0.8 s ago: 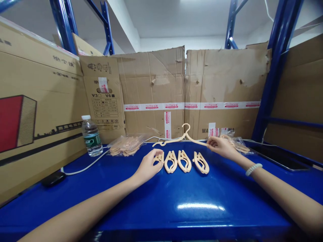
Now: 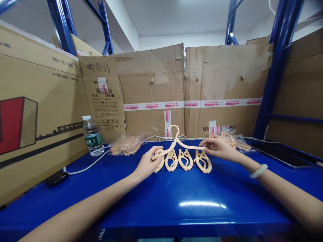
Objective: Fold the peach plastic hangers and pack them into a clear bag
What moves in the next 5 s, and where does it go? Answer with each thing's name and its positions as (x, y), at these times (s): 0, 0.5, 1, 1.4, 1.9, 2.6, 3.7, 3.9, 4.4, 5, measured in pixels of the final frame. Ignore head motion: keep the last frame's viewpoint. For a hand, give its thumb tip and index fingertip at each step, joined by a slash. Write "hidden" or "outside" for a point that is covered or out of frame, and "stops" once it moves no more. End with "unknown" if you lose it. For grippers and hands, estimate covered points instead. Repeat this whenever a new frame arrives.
peach folding hanger: (176, 141) (176, 143) (175, 142) (178, 146) (180, 166) (175, 169) (180, 163) (179, 164) (178, 164) (180, 168)
left hand: (163, 158)/(163, 148) (162, 156)/(164, 151) (162, 157)/(164, 150) (162, 155)/(163, 149) (165, 155)/(161, 148) (169, 158)/(161, 153) (171, 168)/(172, 156) (171, 168)/(172, 156) (171, 167)/(171, 156) (173, 174)/(177, 159)
right hand: (203, 149)/(200, 147) (206, 147)/(199, 149) (201, 149)/(193, 141) (200, 148)/(196, 143) (196, 152)/(192, 142) (192, 174)/(179, 161) (193, 175)/(181, 157) (193, 175)/(181, 157) (193, 175)/(181, 157) (194, 176)/(182, 162)

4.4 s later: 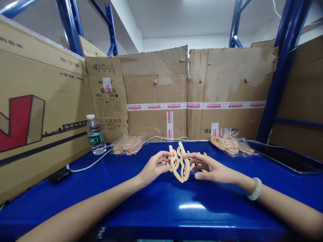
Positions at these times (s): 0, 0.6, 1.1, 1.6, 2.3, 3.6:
peach folding hanger: (180, 165) (183, 169) (199, 152) (220, 163) (221, 165) (200, 150)
peach folding hanger: (202, 160) (202, 160) (202, 160) (202, 160) (202, 160) (191, 148)
peach folding hanger: (188, 163) (188, 163) (188, 163) (188, 163) (188, 163) (182, 149)
peach folding hanger: (172, 164) (172, 164) (172, 164) (172, 164) (172, 164) (171, 149)
peach folding hanger: (162, 163) (162, 163) (162, 163) (162, 163) (164, 157) (161, 148)
left hand: (173, 167)/(173, 156) (175, 174)/(179, 160) (174, 174)/(179, 156) (168, 166)/(172, 156) (171, 176)/(172, 162) (176, 162)/(173, 151)
right hand: (195, 177)/(183, 158) (196, 178)/(184, 163) (202, 151)/(197, 150) (214, 163)/(218, 161) (214, 169)/(214, 161) (184, 164)/(183, 150)

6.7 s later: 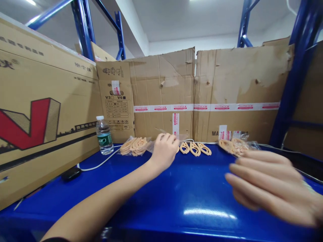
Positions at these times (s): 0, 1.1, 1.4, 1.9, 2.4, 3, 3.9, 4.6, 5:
peach folding hanger: (204, 149) (204, 149) (204, 149) (204, 149) (204, 149) (204, 149) (205, 148) (210, 156) (213, 161)
clear plastic bag: (160, 141) (193, 173) (191, 174) (192, 173) (195, 171) stops
left hand: (176, 146)/(176, 145) (183, 158)/(186, 153) (183, 166)/(184, 161) (187, 180)/(193, 177) (185, 174)/(191, 173) (182, 174)/(194, 168) (183, 176)/(195, 175) (183, 177)/(196, 175) (188, 180)/(193, 175)
right hand: (227, 192)/(225, 190) (202, 172)/(202, 162) (201, 179)/(200, 173) (206, 169)/(204, 171) (188, 206)/(183, 184) (195, 194)/(188, 186) (218, 155)/(203, 155) (218, 154)/(202, 150) (226, 162)/(221, 163)

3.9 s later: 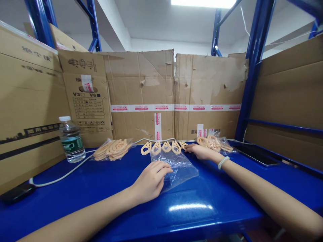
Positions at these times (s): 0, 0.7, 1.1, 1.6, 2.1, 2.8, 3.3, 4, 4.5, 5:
peach folding hanger: (185, 146) (189, 153) (191, 158) (191, 139) (173, 167) (174, 164) (168, 161) (165, 165) stops
peach folding hanger: (176, 148) (176, 148) (176, 148) (176, 148) (176, 148) (176, 148) (176, 148) (176, 148) (185, 155) (185, 163)
clear plastic bag: (174, 169) (174, 170) (174, 169) (174, 170) (170, 171) (169, 179) (167, 178) (169, 179) stops
left hand: (162, 176)/(174, 173) (163, 176)/(174, 173) (167, 179)/(172, 174) (170, 184)/(174, 172) (170, 186)/(174, 167) (177, 207)/(176, 181) (159, 193)/(168, 188) (153, 208)/(166, 191) (157, 202)/(164, 183) (151, 197)/(162, 182)
right hand: (196, 152)/(183, 153) (196, 150)/(182, 148) (201, 158)/(197, 159) (204, 134)/(204, 130) (178, 174)/(179, 177) (176, 178)/(179, 180) (174, 175)/(172, 173) (179, 145)/(172, 145) (195, 154)/(192, 154) (193, 155)/(192, 150)

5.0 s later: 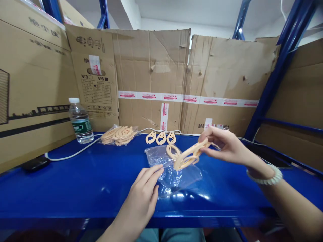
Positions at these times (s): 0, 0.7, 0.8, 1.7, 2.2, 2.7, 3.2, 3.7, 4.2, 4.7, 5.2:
peach folding hanger: (192, 155) (155, 158) (155, 158) (150, 157) stops
peach folding hanger: (171, 138) (171, 138) (171, 138) (180, 142) (183, 140) (173, 164) (171, 157) (164, 154) stops
peach folding hanger: (161, 138) (161, 138) (161, 138) (161, 138) (161, 138) (161, 138) (161, 138) (161, 138) (168, 142) (183, 149) (164, 165)
clear plastic bag: (173, 169) (168, 168) (168, 168) (170, 170) (171, 169) (169, 169) (167, 170) (168, 169) (167, 169) (168, 169) (165, 167)
left hand: (154, 183)/(166, 170) (154, 183)/(168, 167) (153, 184)/(167, 167) (153, 185)/(167, 171) (154, 184)/(166, 167) (154, 183)/(165, 164) (154, 184)/(167, 165) (154, 183)/(166, 169) (152, 184)/(164, 168) (151, 182)/(163, 165) (150, 182)/(162, 162)
right hand: (202, 147)/(201, 143) (168, 194)/(158, 173) (167, 201)/(158, 174) (188, 145)/(181, 142) (193, 135)/(189, 134) (179, 170)/(181, 174) (174, 162)/(174, 162) (172, 137)/(167, 138) unknown

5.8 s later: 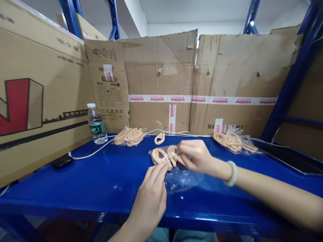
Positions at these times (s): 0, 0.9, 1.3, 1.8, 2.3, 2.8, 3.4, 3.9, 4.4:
peach folding hanger: (175, 153) (175, 153) (175, 153) (175, 153) (175, 153) (175, 153) (181, 160) (179, 163) (179, 163)
peach folding hanger: (159, 157) (159, 157) (159, 157) (159, 157) (159, 157) (159, 157) (160, 165) stops
peach folding hanger: (173, 155) (173, 155) (173, 155) (173, 155) (173, 155) (173, 155) (175, 162) stops
peach folding hanger: (164, 158) (164, 158) (164, 158) (164, 158) (164, 158) (164, 158) (163, 166) stops
peach folding hanger: (160, 138) (162, 143) (175, 140) (179, 167) (176, 157) (176, 157) (177, 164) stops
left hand: (161, 181)/(172, 163) (161, 185)/(172, 167) (160, 184)/(172, 165) (160, 183)/(170, 162) (166, 179)/(170, 162) (159, 184)/(165, 182) (155, 170)/(151, 180) (150, 175)/(155, 172) (149, 178)/(153, 181)
right hand: (182, 153)/(178, 158) (168, 143)/(166, 145) (182, 137)/(179, 136) (187, 185)/(189, 189) (192, 159)/(184, 159) (199, 170)/(197, 169) (195, 158)/(198, 162) (190, 166)/(188, 169) (190, 167)/(187, 168)

